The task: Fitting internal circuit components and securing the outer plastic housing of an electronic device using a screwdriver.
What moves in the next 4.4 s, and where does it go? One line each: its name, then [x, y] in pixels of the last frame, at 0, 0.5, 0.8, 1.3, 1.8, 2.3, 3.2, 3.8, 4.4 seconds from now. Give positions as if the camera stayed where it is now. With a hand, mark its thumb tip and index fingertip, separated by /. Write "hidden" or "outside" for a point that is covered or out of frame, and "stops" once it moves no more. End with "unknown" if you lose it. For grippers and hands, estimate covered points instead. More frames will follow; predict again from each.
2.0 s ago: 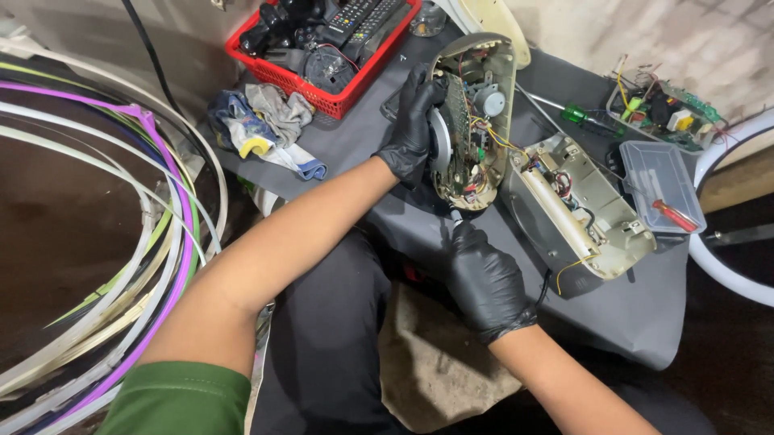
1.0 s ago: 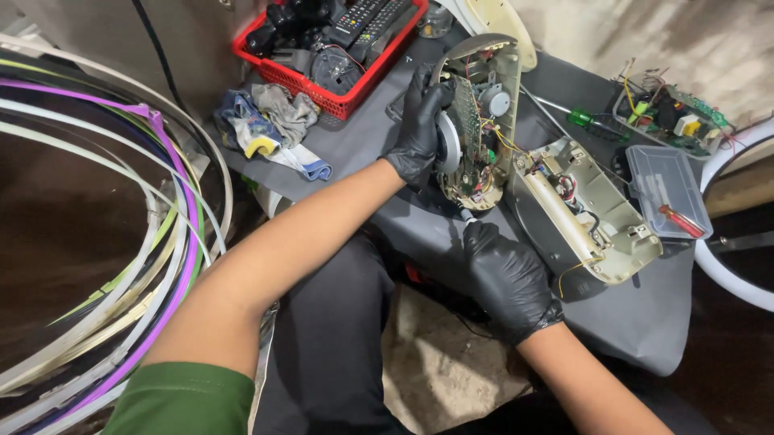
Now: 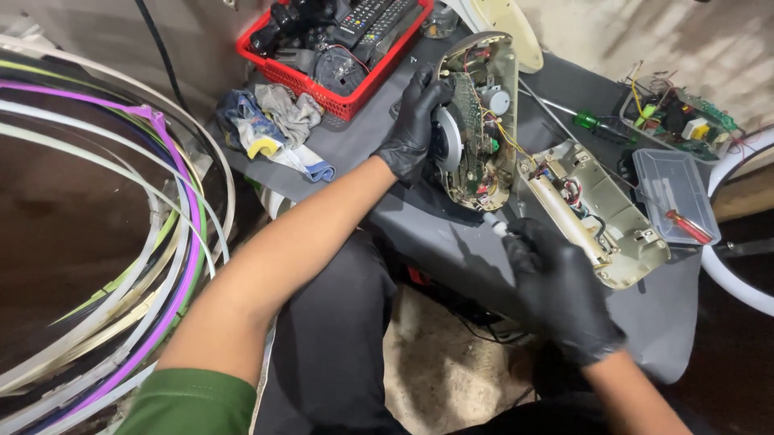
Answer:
silver radio front half with circuit board and round dial: [476, 123] [474, 121] [473, 122] [470, 135] [476, 142] [491, 143] stops
silver radio rear housing with wires: [593, 213] [573, 214] [574, 214] [578, 214] [581, 212] [588, 221] [577, 198] [584, 201] [589, 215]
black and white precision screwdriver: [501, 230] [627, 182] [631, 191] [632, 223] [625, 225] [714, 194] [665, 274] [665, 283] [665, 283]
left hand: [447, 87]/[451, 76] [446, 74]/[446, 80] [444, 79]/[449, 86] [441, 89]/[452, 77] [444, 95]/[457, 104] [464, 46]/[459, 11] [631, 296]/[662, 242] [635, 290]/[640, 225] [612, 194]/[609, 143]
right hand: [510, 242]/[506, 232] [600, 211]/[611, 227] [606, 228]/[616, 240] [612, 259]/[615, 253] [601, 251]/[590, 222] [677, 218]/[673, 251] [633, 273]/[640, 273] [645, 207]/[640, 211] [620, 219]/[627, 209]

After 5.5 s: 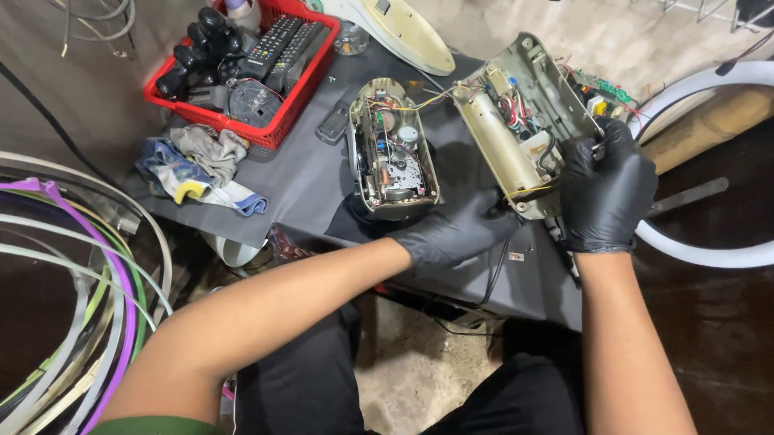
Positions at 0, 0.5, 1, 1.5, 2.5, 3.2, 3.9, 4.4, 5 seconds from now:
silver radio front half with circuit board and round dial: [393, 151] [393, 151] [393, 151] [393, 151] [393, 151] [371, 153] [358, 157] [374, 146] [414, 152]
silver radio rear housing with wires: [526, 123] [519, 109] [462, 101] [442, 90] [448, 115] [427, 111] [409, 125] [442, 130] [476, 139]
left hand: [520, 217]/[504, 229] [451, 180]/[452, 181] [437, 173]/[429, 138] [446, 81]/[395, 36] [429, 99]/[408, 46] [320, 83]/[322, 78] [354, 90]/[373, 108] [363, 92]/[392, 112] [411, 97]/[412, 114]
right hand: [591, 140]/[589, 119] [585, 134]/[583, 115] [512, 94]/[514, 101] [473, 97]/[486, 101] [464, 130]/[458, 112] [402, 126]/[455, 88] [368, 166]/[439, 100] [401, 142]/[451, 102] [457, 141]/[496, 120]

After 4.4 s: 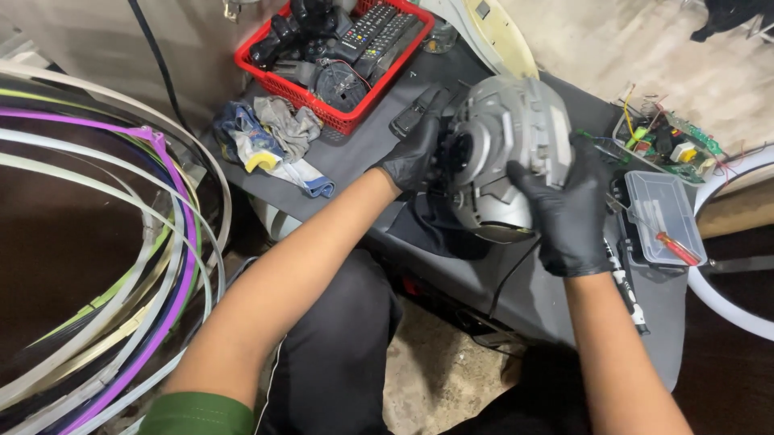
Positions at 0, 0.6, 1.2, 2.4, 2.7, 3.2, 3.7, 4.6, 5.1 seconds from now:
silver radio front half with circuit board and round dial: [466, 157] [507, 170] [517, 172] [519, 197] [519, 196] [522, 193] [521, 195] [528, 191] [530, 197]
silver radio rear housing with wires: [526, 151] [559, 166] [581, 177] [584, 191] stops
left hand: [464, 100]/[480, 123] [509, 113]/[498, 129] [501, 122]/[497, 131] [532, 133]/[520, 108] [528, 129]/[517, 108] [520, 133]/[510, 117] [529, 138]/[509, 119] [562, 186]/[528, 106] [536, 136]/[526, 106]
right hand: [494, 159]/[552, 127] [556, 169]/[592, 153] [567, 204]/[624, 177] [551, 222]/[638, 170] [543, 217]/[640, 170] [547, 228]/[620, 166] [554, 242]/[601, 173] [523, 229]/[624, 164] [521, 224]/[638, 167]

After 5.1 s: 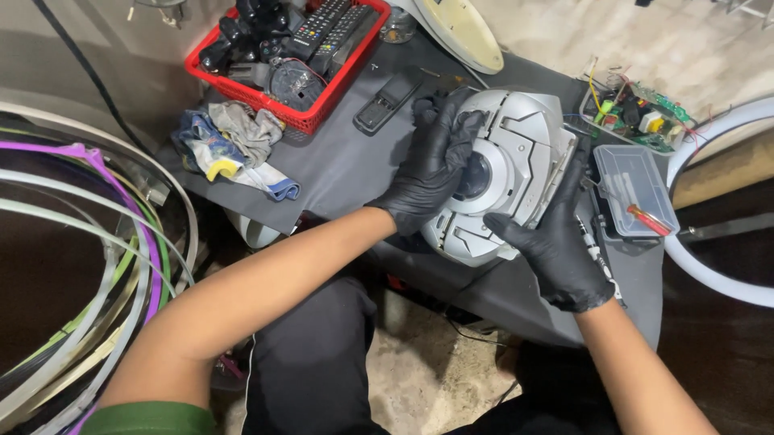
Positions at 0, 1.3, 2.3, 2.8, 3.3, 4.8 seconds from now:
silver radio front half with circuit board and round dial: [466, 179] [464, 178] [457, 177] [452, 182] [449, 177] [455, 182]
silver radio rear housing with wires: [532, 172] [533, 171] [529, 174] [516, 183] [510, 177] [513, 177]
left hand: [482, 116]/[473, 86] [484, 222]/[496, 134] [472, 150]/[472, 96] [470, 146]/[471, 104] [460, 113]/[450, 99] [478, 211]/[476, 113]
right hand: [477, 208]/[588, 138] [462, 217]/[582, 140] [501, 183]/[582, 131] [508, 178]/[573, 132] [513, 182]/[543, 140] [486, 192]/[554, 146]

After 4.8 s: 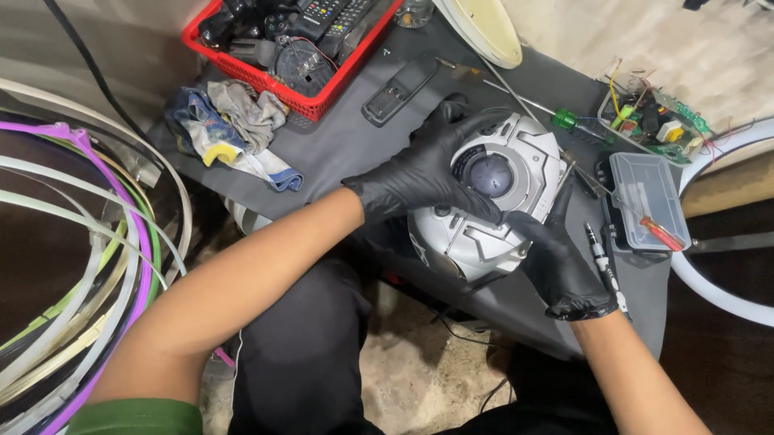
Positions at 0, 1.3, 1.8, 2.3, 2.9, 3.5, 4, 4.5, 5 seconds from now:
left hand: [499, 221]/[503, 116] [493, 224]/[500, 120] [498, 215]/[501, 124] [495, 195]/[504, 119] [491, 220]/[500, 128] [478, 234]/[485, 136] [482, 244]/[497, 144] [491, 240]/[516, 131] [490, 231]/[518, 136]
right hand: [507, 201]/[581, 156] [487, 229]/[562, 147] [503, 218]/[552, 170] [493, 216]/[566, 153] [473, 192]/[568, 131] [498, 182]/[571, 129] [509, 166]/[571, 115] [511, 166]/[567, 108] [506, 163]/[566, 122]

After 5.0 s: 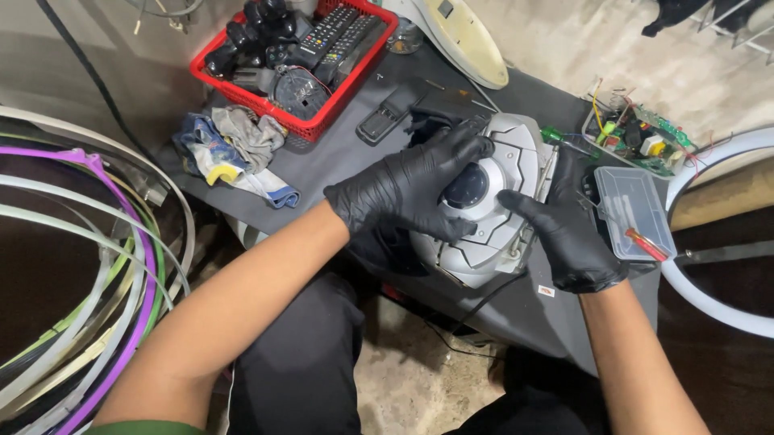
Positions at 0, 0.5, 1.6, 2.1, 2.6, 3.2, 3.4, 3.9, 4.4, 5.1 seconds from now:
silver radio front half with circuit board and round dial: [460, 193] [454, 196] [461, 205] [455, 205] [450, 194] [444, 193] [447, 189] [446, 186] stops
silver radio rear housing with wires: [520, 187] [519, 196] [520, 209] [519, 206] [512, 194] [506, 190] [510, 188] [506, 184] stops
left hand: [473, 241]/[495, 152] [474, 160]/[469, 121] [481, 168]/[483, 116] [476, 158]/[479, 109] [463, 139]/[468, 106] [460, 144]/[464, 109] [465, 145]/[455, 97] [454, 226]/[471, 155] [453, 215]/[474, 142] [473, 210]/[486, 131]
right hand: [480, 176]/[539, 138] [485, 192]/[544, 135] [512, 168]/[528, 144] [507, 173]/[536, 135] [477, 220]/[516, 153] [460, 198]/[507, 140] [463, 198]/[507, 142] [472, 194]/[510, 144] [486, 192]/[518, 151] [488, 184]/[513, 137]

